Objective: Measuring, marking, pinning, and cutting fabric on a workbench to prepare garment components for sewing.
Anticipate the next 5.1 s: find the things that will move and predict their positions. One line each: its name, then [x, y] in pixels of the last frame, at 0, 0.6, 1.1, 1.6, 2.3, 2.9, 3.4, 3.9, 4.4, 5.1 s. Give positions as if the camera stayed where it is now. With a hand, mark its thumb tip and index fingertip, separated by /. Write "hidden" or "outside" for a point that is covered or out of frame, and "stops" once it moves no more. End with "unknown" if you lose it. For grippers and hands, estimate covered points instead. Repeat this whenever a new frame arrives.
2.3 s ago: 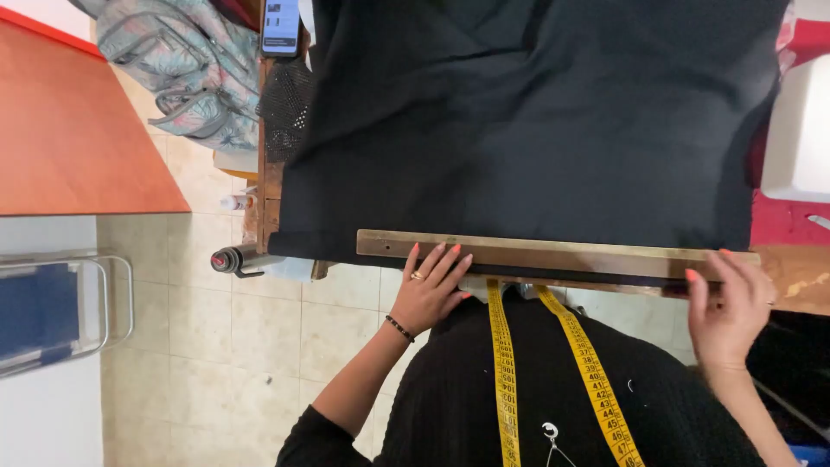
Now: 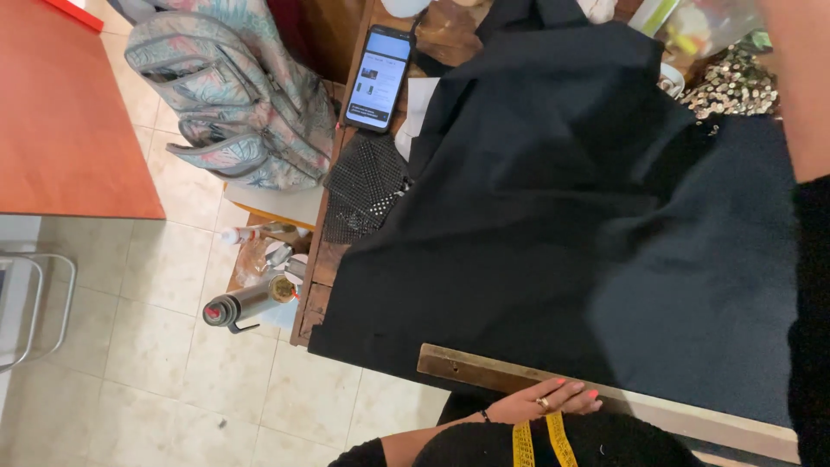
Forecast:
long wooden ruler: [629, 410] [635, 403] [620, 387] [625, 402] [631, 396] [578, 379] [574, 388] [579, 395] [574, 390] [512, 383]
lilac marking pencil: hidden hidden [642, 278] [504, 356] [533, 360] [593, 393] [606, 412] [618, 416] [613, 403] [397, 337]
large black fabric piece: [571, 233] [571, 233] [571, 233] [571, 233] [571, 233] [541, 300] [520, 318] [526, 326] [516, 324] [506, 314]
left hand: [567, 393]/[598, 402] [563, 401]/[593, 393] [567, 389]/[600, 387] [565, 395]/[594, 395] [558, 396]/[578, 395] [367, 307]/[361, 311] [302, 339]/[297, 349] [325, 321]/[310, 315] [336, 300]/[311, 310] [331, 346]/[332, 320]

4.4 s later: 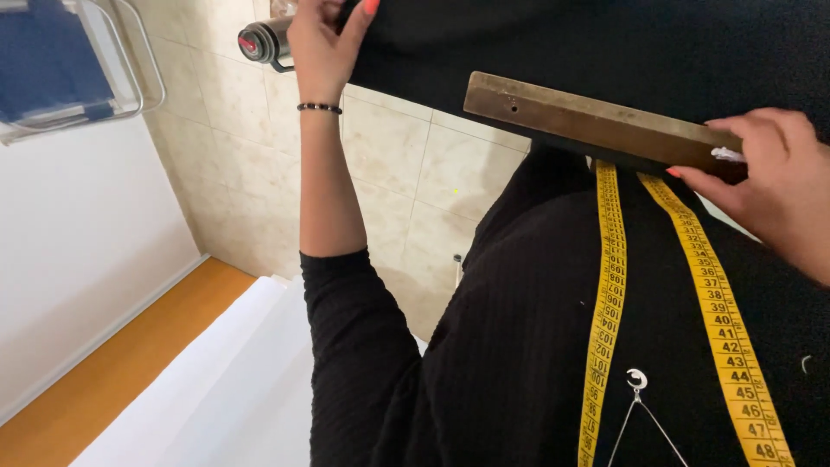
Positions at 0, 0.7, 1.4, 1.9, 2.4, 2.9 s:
long wooden ruler: [674, 140] [591, 125] [501, 109] [622, 128] [726, 158] [726, 149]
lilac marking pencil: [728, 154] [446, 55] [433, 39] [655, 150] outside outside
large black fabric piece: [622, 52] [585, 26] [574, 14] [576, 31] [648, 63] [648, 63]
left hand: [367, 1]/[338, 18] [358, 58]/[360, 27] [360, 48]/[337, 47] [344, 51]/[331, 35] [517, 118]/[509, 78] [486, 104]/[457, 55]
right hand: [684, 175]/[722, 120] [445, 92]/[442, 48] [428, 59]/[429, 31] [631, 158]/[624, 114] outside outside

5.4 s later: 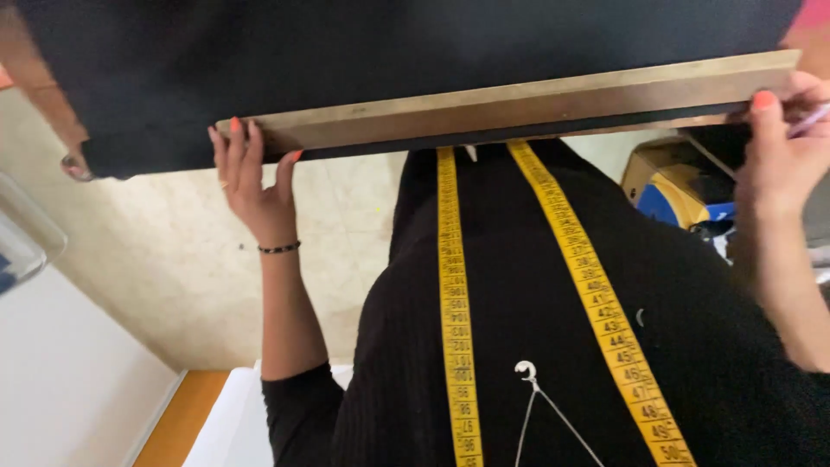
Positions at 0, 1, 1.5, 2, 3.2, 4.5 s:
long wooden ruler: [512, 106] [473, 115] [471, 115] [480, 113] [500, 105] [502, 101]
lilac marking pencil: [809, 121] [581, 111] [445, 105] [474, 97] [559, 70] [676, 57]
left hand: [291, 150]/[252, 127] [427, 181]/[402, 130] [439, 182]/[429, 124] [440, 188]/[434, 120] [424, 184]/[426, 112] [414, 180]/[416, 108]

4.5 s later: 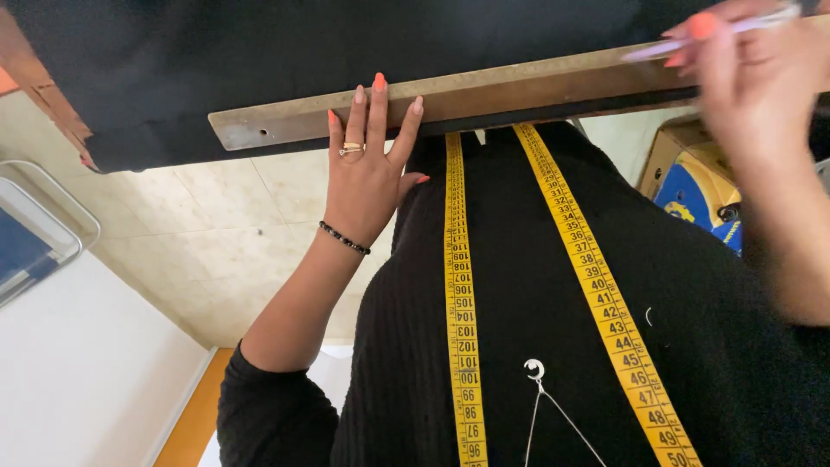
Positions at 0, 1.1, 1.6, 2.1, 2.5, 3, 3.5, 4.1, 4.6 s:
long wooden ruler: [512, 88] [525, 85] [523, 83] [471, 119] [406, 144] [392, 156] [453, 142] [528, 114] [542, 102]
lilac marking pencil: [711, 34] hidden hidden [523, 75] [302, 157] [285, 152] [385, 118] [517, 77] hidden
left hand: [420, 176]/[418, 103] [422, 178]/[421, 101] [418, 176]/[419, 100] [422, 184]/[410, 133] [364, 187]/[305, 157] [373, 193]/[316, 155] [373, 185]/[322, 143] [384, 170]/[337, 132] [345, 165]/[317, 138]
right hand: [706, 10]/[677, 44] outside/[815, 37] unknown

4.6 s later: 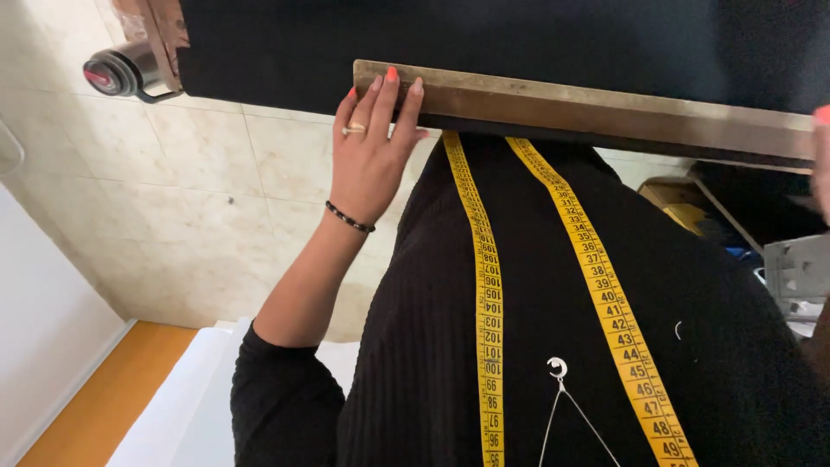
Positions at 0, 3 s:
long wooden ruler: [610, 114] [577, 63]
left hand: [427, 123]/[417, 86] outside/[250, 10]

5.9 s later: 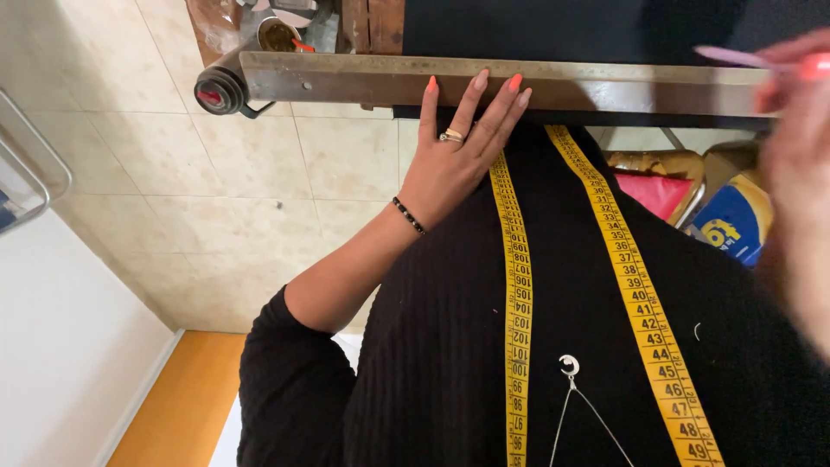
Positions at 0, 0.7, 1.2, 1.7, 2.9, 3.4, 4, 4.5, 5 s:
long wooden ruler: [551, 88] [449, 91] [457, 99] [495, 117] outside hidden hidden hidden hidden
lilac marking pencil: [759, 61] [565, 54] [458, 49] [465, 79] hidden hidden hidden hidden hidden
large black fabric piece: [610, 29] [610, 29] [610, 29] [610, 29] [610, 29] [614, 44] [775, 106] [688, 38] [589, 76]
metal tailor's scissors: hidden hidden hidden hidden hidden hidden outside outside [734, 149]
left hand: [485, 120]/[528, 95] [464, 141]/[498, 116] [449, 140]/[485, 117] [443, 152]/[471, 122] outside [666, 166]/[690, 114] [825, 176]/[813, 195] [690, 112]/[664, 84] [554, 140]/[525, 131]

